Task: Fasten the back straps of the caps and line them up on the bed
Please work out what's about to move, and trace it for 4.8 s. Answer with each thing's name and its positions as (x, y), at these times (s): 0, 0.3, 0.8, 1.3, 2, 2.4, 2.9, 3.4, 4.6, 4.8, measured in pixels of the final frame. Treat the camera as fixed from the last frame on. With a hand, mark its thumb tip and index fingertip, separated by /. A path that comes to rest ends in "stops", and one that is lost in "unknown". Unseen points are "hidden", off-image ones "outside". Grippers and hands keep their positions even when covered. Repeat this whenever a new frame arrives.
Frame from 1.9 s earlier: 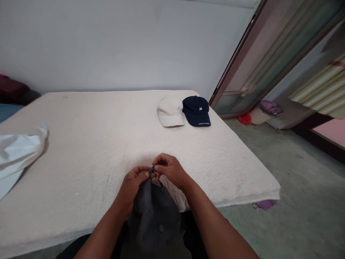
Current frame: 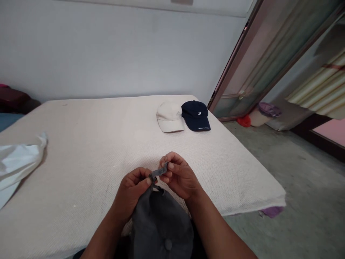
dark gray baseball cap: (161, 224) (163, 218) (141, 210) (139, 209) (158, 202) (158, 208) (158, 213) (166, 217) (166, 220) (166, 220)
left hand: (153, 178)/(152, 180) (151, 168)/(148, 168) (137, 136)/(134, 139) (140, 144)/(139, 147) (153, 163)/(153, 165) (156, 167)/(156, 170) (155, 167)/(155, 169) (154, 169)/(153, 175) (159, 172)/(157, 173) (159, 171)/(156, 173)
right hand: (168, 166)/(169, 162) (170, 161)/(168, 158) (178, 176)/(160, 181) (162, 201)/(150, 188) (163, 165)/(162, 165) (166, 155)/(161, 153) (166, 159)/(164, 162) (163, 161)/(164, 163) (160, 170)/(160, 170) (160, 170)/(159, 169)

